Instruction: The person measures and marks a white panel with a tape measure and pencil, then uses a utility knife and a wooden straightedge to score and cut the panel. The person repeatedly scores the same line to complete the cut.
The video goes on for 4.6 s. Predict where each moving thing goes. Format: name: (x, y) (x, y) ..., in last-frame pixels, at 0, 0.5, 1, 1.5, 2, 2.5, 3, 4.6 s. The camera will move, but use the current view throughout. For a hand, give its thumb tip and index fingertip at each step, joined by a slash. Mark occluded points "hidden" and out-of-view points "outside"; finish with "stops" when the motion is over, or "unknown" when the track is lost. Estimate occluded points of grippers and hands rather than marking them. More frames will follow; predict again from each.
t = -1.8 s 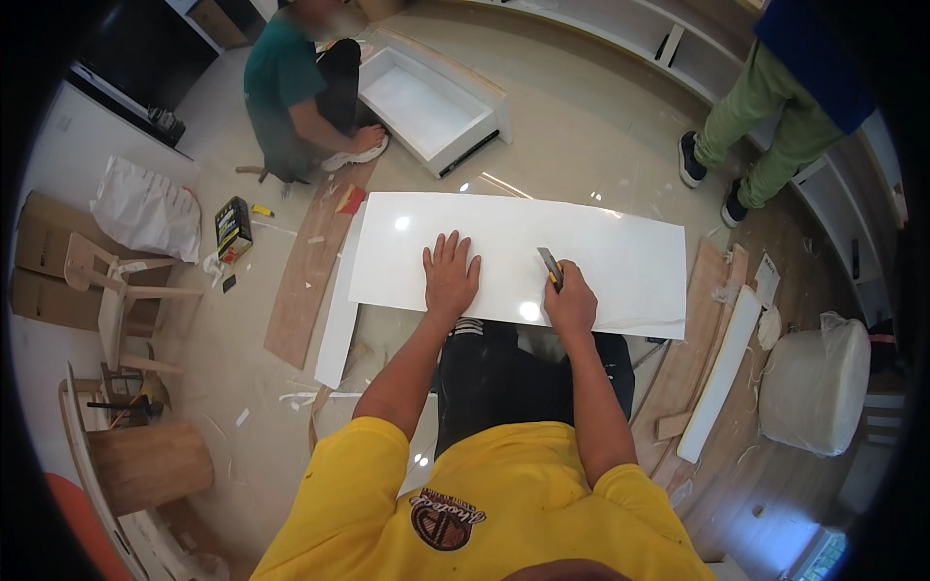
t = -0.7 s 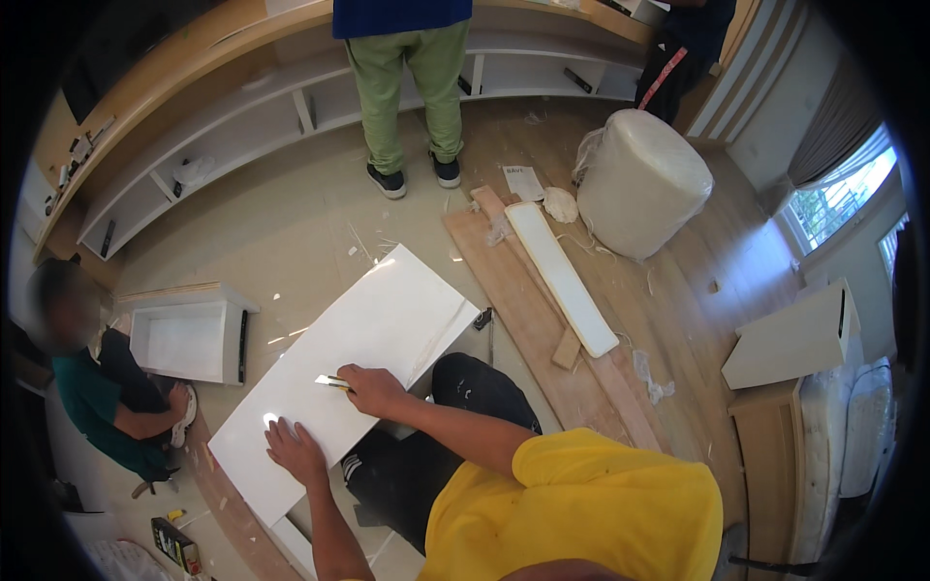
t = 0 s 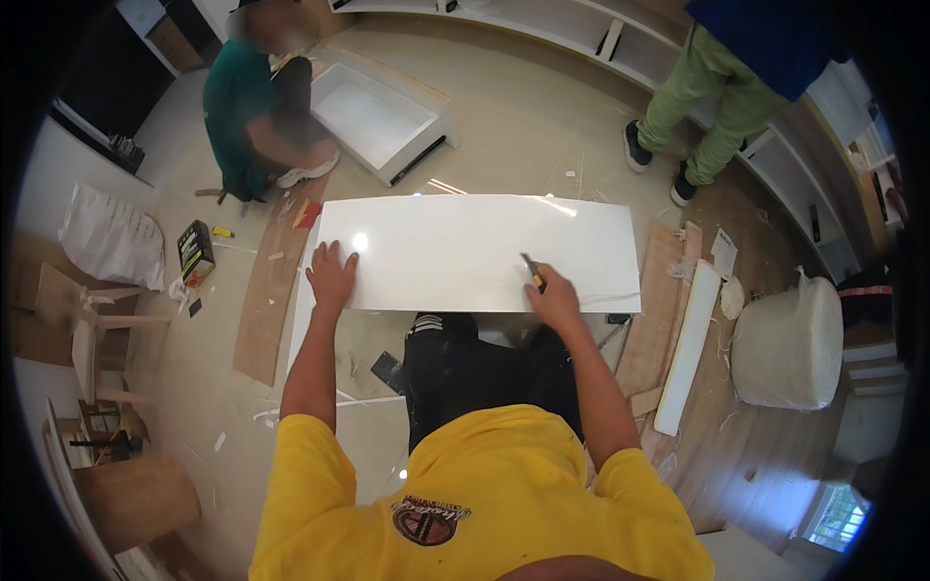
glossy white panel: (480, 253) (470, 254) (496, 242) (501, 261) (520, 266) (526, 269) (518, 267) (562, 240)
yellow and black utility knife: (535, 275) (575, 276) (596, 281) (622, 405) (647, 444) (587, 438) hidden (583, 423)
left hand: (354, 258)/(334, 244) (344, 256)/(308, 252) (391, 273)/(361, 275) (396, 280)/(375, 280) (390, 284)/(372, 278) (377, 285)/(358, 282) (428, 280)/(394, 283) (406, 248)/(387, 252)
right hand: (529, 286)/(538, 269) (564, 254)/(564, 262) (588, 260)/(592, 260) (638, 372)/(634, 377) (658, 423)/(656, 428) (585, 435)/(597, 433) (640, 389)/(645, 403) (562, 505)/(562, 503)

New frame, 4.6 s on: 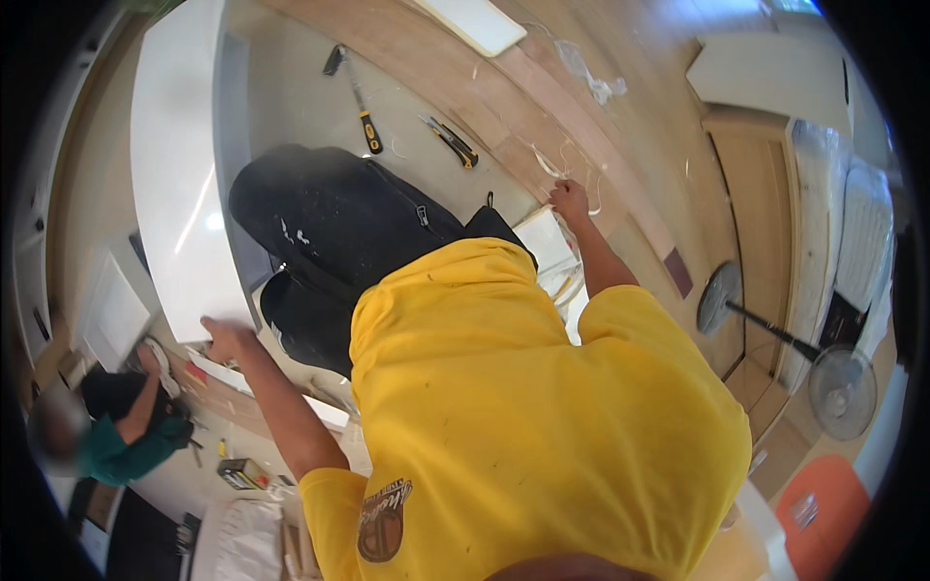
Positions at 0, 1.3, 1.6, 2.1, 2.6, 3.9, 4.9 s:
glossy white panel: (177, 174) (185, 228) (185, 228) (185, 228) (175, 169) (182, 206) (177, 261)
yellow pencil: hidden hidden hidden (514, 98) (569, 259) (356, 195) (316, 238)
black tape measure: hidden hidden hidden hidden (481, 253) (308, 190) (310, 289)
left hand: (203, 314)/(210, 326) (249, 345)/(254, 340) (347, 356)/(345, 360) (305, 349)/(307, 343) (200, 321)/(195, 324) (268, 322)/(265, 319) (293, 296)/(296, 275)
right hand: (552, 189)/(552, 186) (572, 240)/(575, 238) (573, 165)/(580, 162) (495, 105)/(508, 111) (558, 260)/(553, 269) (280, 151)/(273, 188) (319, 306)/(285, 286)

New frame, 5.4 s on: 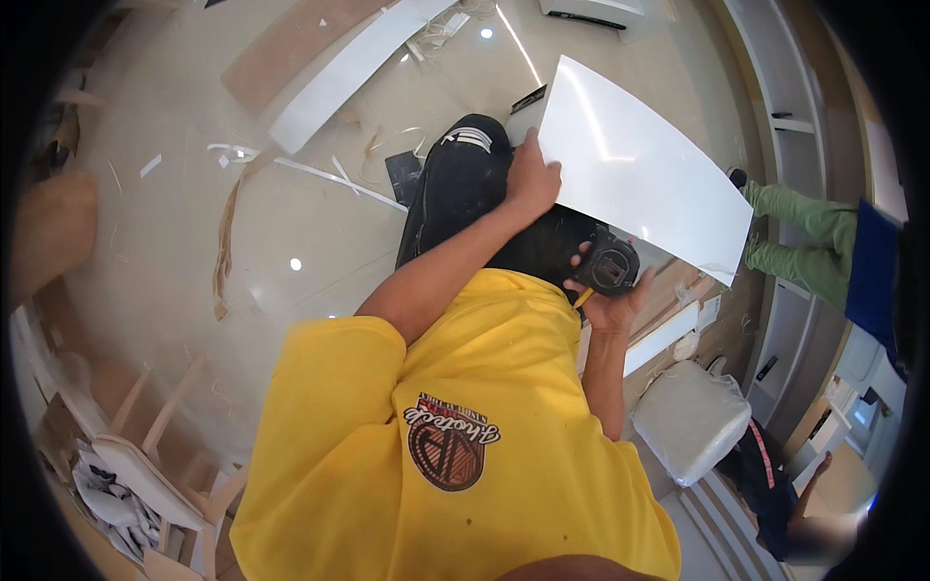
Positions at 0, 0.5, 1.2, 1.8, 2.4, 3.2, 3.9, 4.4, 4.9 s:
yellow pencil: (584, 296) (587, 251) (588, 186) (642, 171) (662, 177) (692, 186) (602, 150) stops
black tape measure: (607, 264) (602, 207) (575, 193) (646, 175) (657, 186) (669, 185) stops
left hand: (559, 166)/(531, 132) (558, 169)/(539, 138) (553, 169)/(552, 170) (526, 99)/(519, 96) (542, 109)/(524, 98) (547, 113)/(524, 96) stops
right hand: (653, 264)/(604, 234) (605, 209)/(598, 187) (566, 217)/(571, 168) (637, 191)/(642, 152) (641, 201)/(652, 167) (681, 168)/(693, 157) (597, 130)/(585, 131) (584, 130)/(577, 131) (585, 129)/(577, 130)

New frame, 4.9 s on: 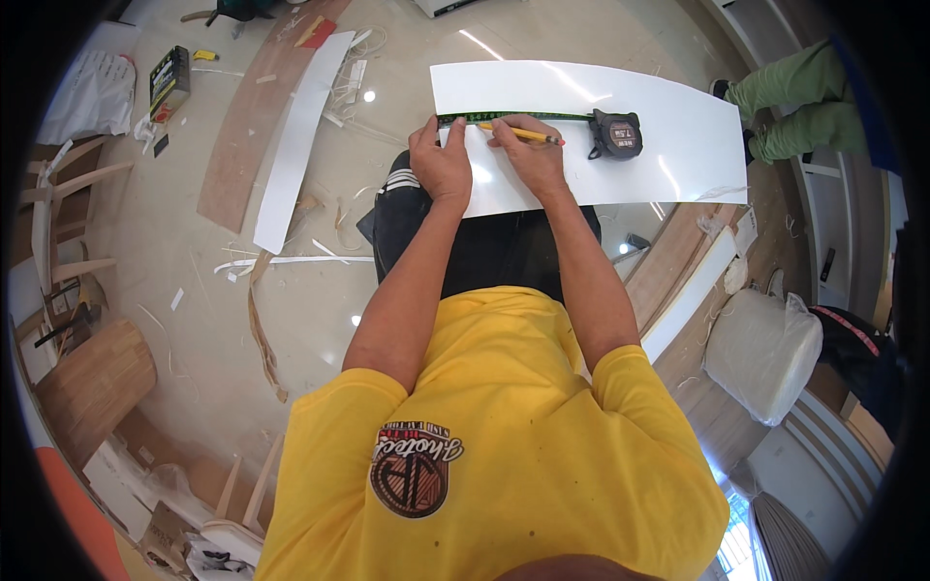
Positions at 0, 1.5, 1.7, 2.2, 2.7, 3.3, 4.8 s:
yellow pencil: (520, 132) (610, 128) (605, 130) (602, 155) (584, 111) (563, 128) (516, 102)
black tape measure: (616, 134) (603, 129) (601, 131) (599, 152) (583, 109) (603, 114) (593, 111)
left hand: (461, 123)/(438, 117) (461, 121)/(432, 118) (456, 124)/(429, 120) (454, 145)/(431, 143) (446, 104)/(430, 107) (449, 98)/(432, 99) (451, 100)/(441, 97)
right hand: (495, 123)/(492, 126) (586, 133)/(599, 107) (587, 138)/(594, 112) (587, 160)/(595, 137) (567, 113)/(575, 96) (538, 106)/(538, 84) (483, 99)/(487, 102)

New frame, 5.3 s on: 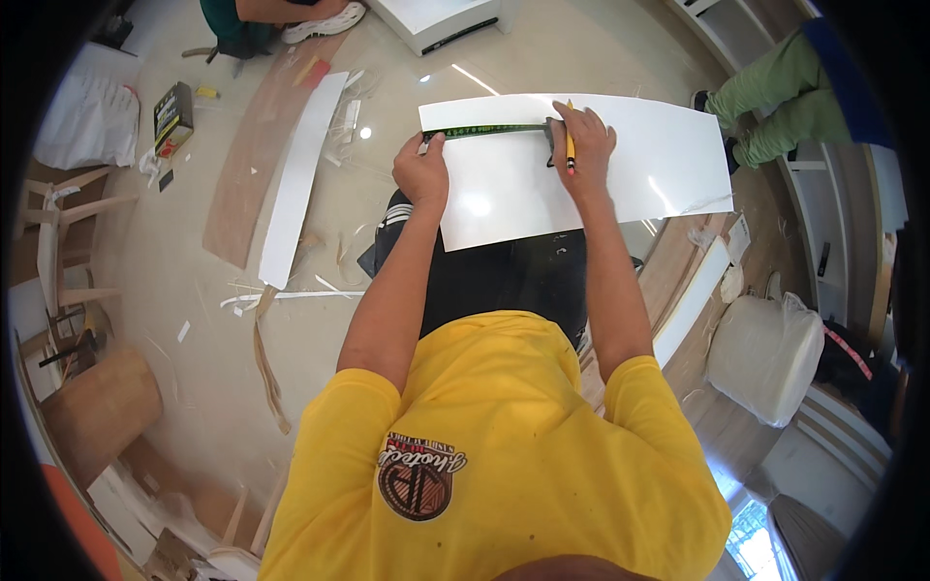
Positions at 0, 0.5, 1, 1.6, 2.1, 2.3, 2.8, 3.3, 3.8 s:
yellow pencil: (570, 137) (556, 188) (557, 197) (530, 234) (517, 203) (514, 201) (512, 200) (508, 200) (551, 187)
black tape measure: (562, 139) (553, 185) (554, 190) (578, 197) (579, 199) (577, 197) (577, 198) (576, 199) (566, 187)
left hand: (441, 138)/(427, 136) (443, 192)/(427, 188) (444, 194)/(427, 191) (448, 196)/(430, 194) (448, 193)/(430, 190) (446, 191)/(428, 189) (448, 193)/(431, 190) (447, 192)/(430, 191) (439, 196)/(423, 188)
right hand: (551, 125)/(559, 107) (546, 195)/(544, 168) (548, 199)/(549, 178) (503, 211)/(501, 192) (487, 201)/(488, 197) (483, 200)/(485, 196) (482, 198)/(484, 195) (483, 198)/(485, 199) (535, 195)/(549, 162)

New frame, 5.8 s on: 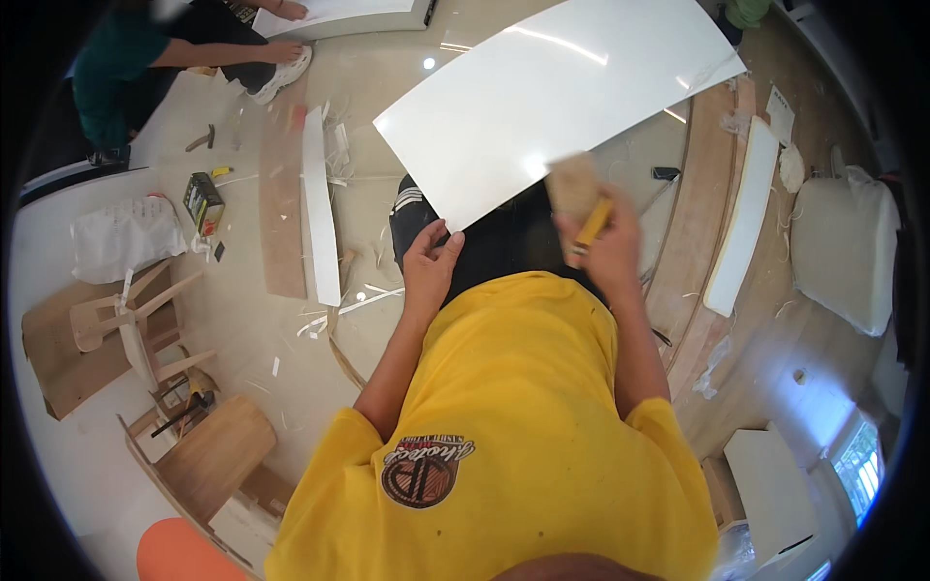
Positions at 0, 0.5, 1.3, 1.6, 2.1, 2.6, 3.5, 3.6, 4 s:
yellow pencil: (591, 228) (477, 206) (465, 213) (459, 211) (455, 213) (459, 209) (466, 219) stops
small wooden straightedge block: (577, 203) (431, 165) (419, 170) (422, 169) (413, 167) (415, 166) (418, 173) stops
left hand: (455, 231)/(443, 221) (412, 149)/(386, 146) (406, 145)/(407, 149) (400, 149)/(409, 149) (382, 167)/(393, 161) (422, 158)/(382, 155) (420, 159)/(410, 158) (416, 155)/(410, 158) (414, 148)/(411, 151)
right hand: (594, 226)/(629, 200) (458, 208)/(469, 173) (464, 200)/(455, 191) (448, 217)/(446, 186) (433, 208)/(438, 176) (451, 210)/(444, 181) (465, 208)/(455, 195) (466, 207)/(455, 195) (473, 206)/(458, 195)

